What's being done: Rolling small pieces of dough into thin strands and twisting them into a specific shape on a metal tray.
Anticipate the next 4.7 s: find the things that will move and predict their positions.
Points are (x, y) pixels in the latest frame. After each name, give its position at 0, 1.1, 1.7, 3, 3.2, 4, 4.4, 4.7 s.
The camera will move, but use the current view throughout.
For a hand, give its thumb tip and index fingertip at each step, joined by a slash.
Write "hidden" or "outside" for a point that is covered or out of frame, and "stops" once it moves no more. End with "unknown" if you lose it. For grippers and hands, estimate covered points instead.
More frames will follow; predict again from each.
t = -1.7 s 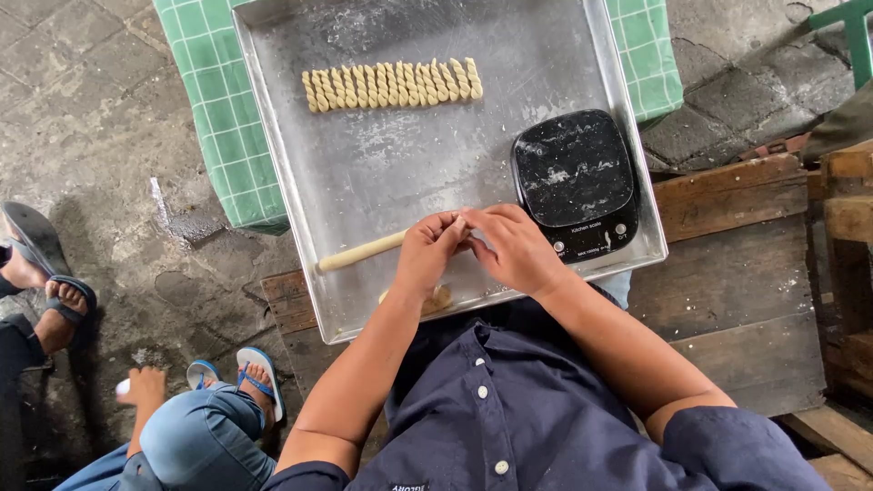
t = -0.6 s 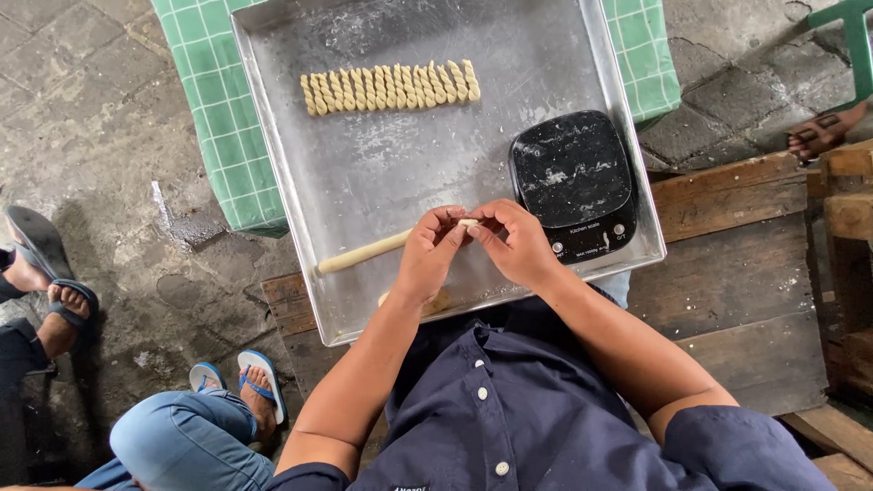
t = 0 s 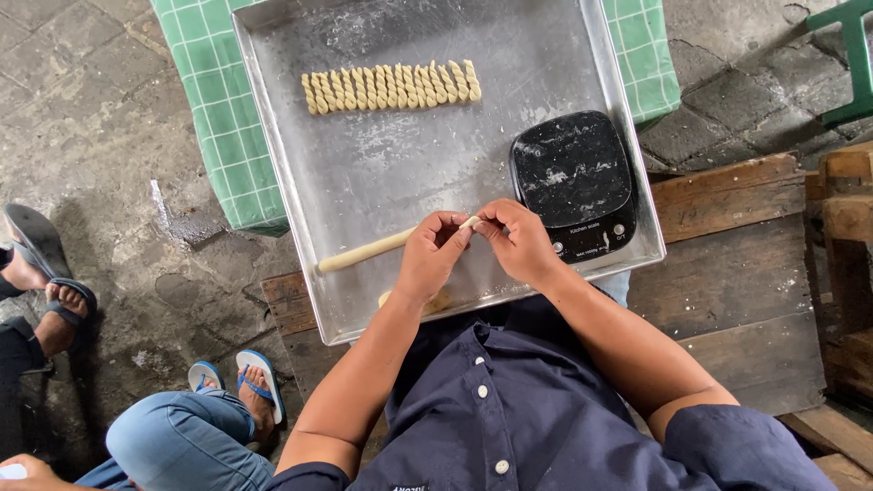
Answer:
right hand: (475, 220)/(477, 223) (477, 224)/(479, 228) (475, 223)/(475, 229) (479, 229)/(477, 199) (479, 232)/(479, 191) (490, 219)/(485, 182) (494, 224)/(501, 172) (485, 228)/(490, 183)

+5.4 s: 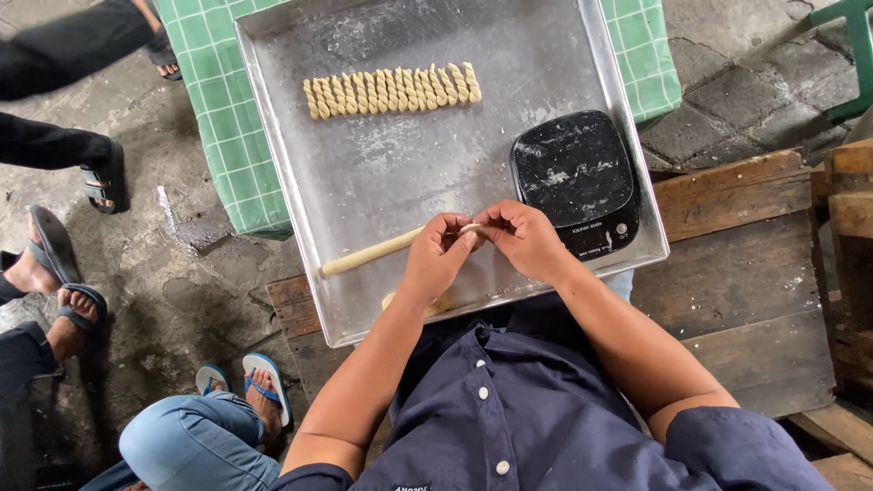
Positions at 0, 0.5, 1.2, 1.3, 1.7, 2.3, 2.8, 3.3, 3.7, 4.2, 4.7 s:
right hand: (477, 226)/(476, 223) (477, 235)/(477, 219) (485, 234)/(481, 229) (483, 236)/(477, 232) (476, 230)/(476, 222) (477, 232)/(476, 225) (482, 221)/(474, 208) (476, 224)/(468, 223) (480, 220)/(473, 230) (478, 231)/(478, 232) (494, 220)/(492, 186)

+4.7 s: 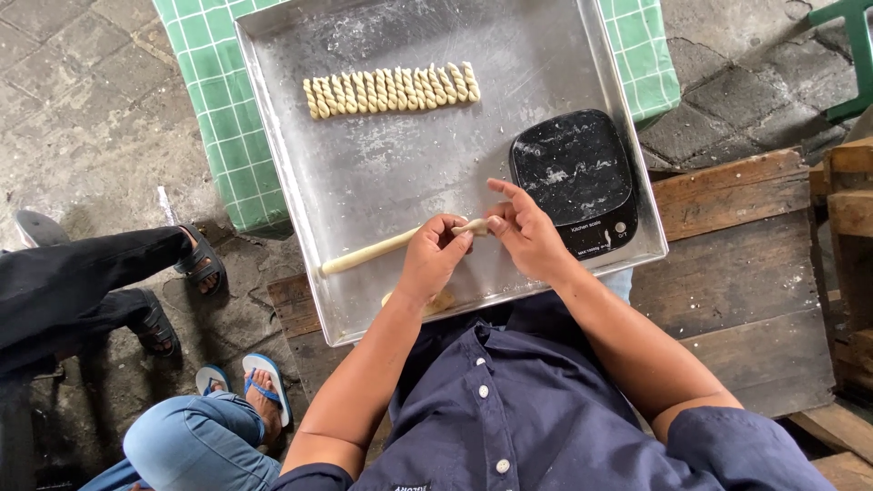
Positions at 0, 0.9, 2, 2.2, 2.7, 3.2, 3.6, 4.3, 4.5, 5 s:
right hand: (494, 219)/(492, 185) (490, 222)/(498, 172) (481, 235)/(481, 202) (489, 223)/(488, 184) (486, 229)/(490, 186) (486, 227)/(498, 173) (485, 225)/(487, 182) (480, 228)/(482, 217) stops

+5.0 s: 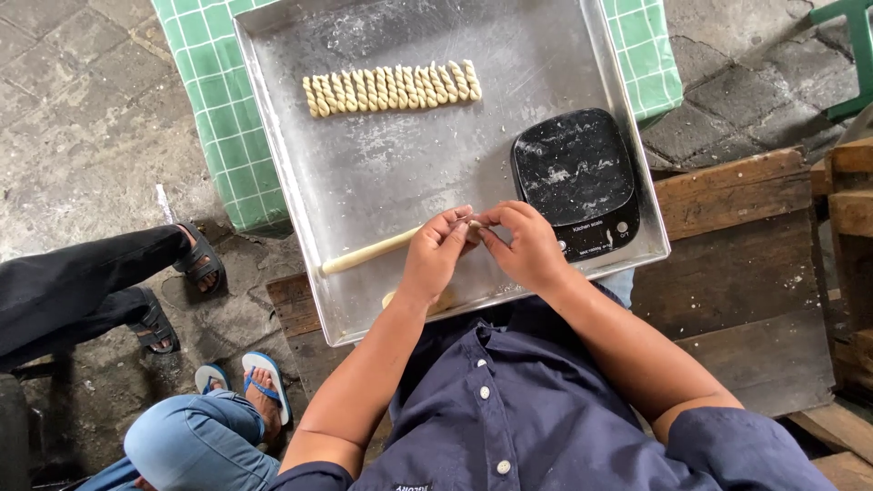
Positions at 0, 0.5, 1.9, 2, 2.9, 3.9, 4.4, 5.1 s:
left hand: (460, 224)/(468, 211) (467, 226)/(462, 217) (478, 232)/(474, 227) (474, 232)/(471, 227) (477, 231)/(472, 228) (483, 242)/(477, 223) (477, 233)/(476, 226) (477, 234)/(478, 227)
right hand: (480, 230)/(482, 222) (482, 227)/(483, 218) (482, 222)/(482, 228) (482, 222)/(482, 230) (476, 229)/(479, 225) (480, 233)/(479, 205) (484, 236)/(490, 187) (484, 234)/(487, 194)

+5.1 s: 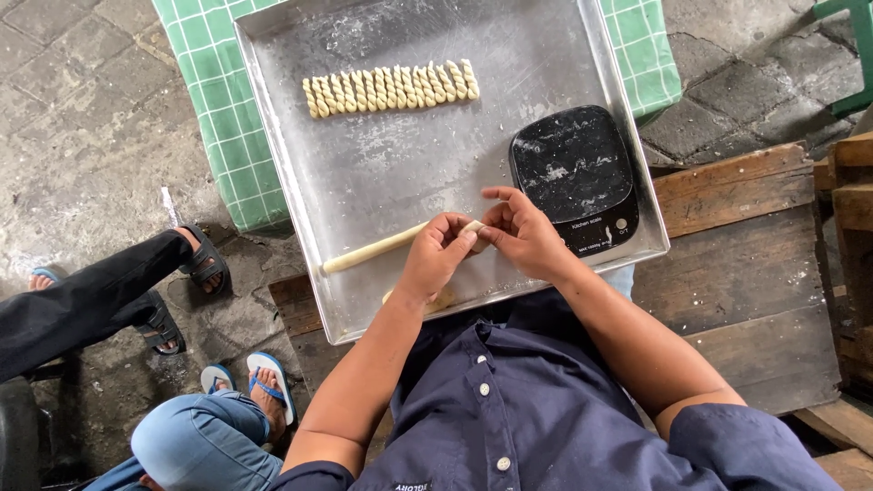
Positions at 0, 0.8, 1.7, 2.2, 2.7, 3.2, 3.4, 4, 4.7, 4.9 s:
left hand: (475, 232)/(476, 225) (463, 222)/(469, 221) (473, 229)/(471, 219) (460, 221)/(468, 222) (466, 222)/(474, 215) (468, 226)/(471, 216) (468, 228)/(469, 215) stops
right hand: (483, 232)/(485, 193) (486, 224)/(484, 197) (484, 222)/(483, 199) (481, 232)/(471, 207) (483, 227)/(481, 202) (477, 230)/(479, 208) (480, 228)/(481, 207) (486, 218)/(484, 193) stops

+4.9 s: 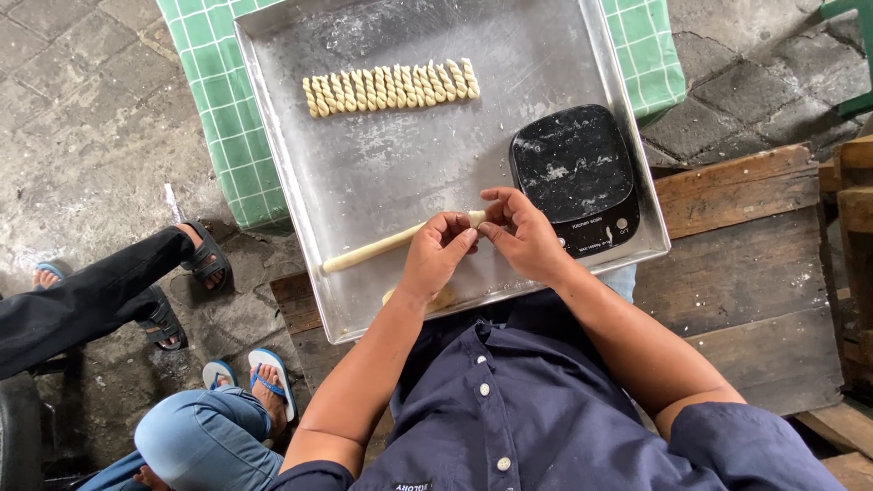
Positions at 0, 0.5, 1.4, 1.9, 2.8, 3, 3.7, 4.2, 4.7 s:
right hand: (485, 227)/(486, 195) (482, 228)/(480, 196) (480, 221)/(479, 220) (483, 224)/(485, 226) (486, 224)/(486, 186) (482, 231)/(485, 193) (483, 226)/(484, 192) (485, 230)/(494, 179) (481, 230)/(482, 197)

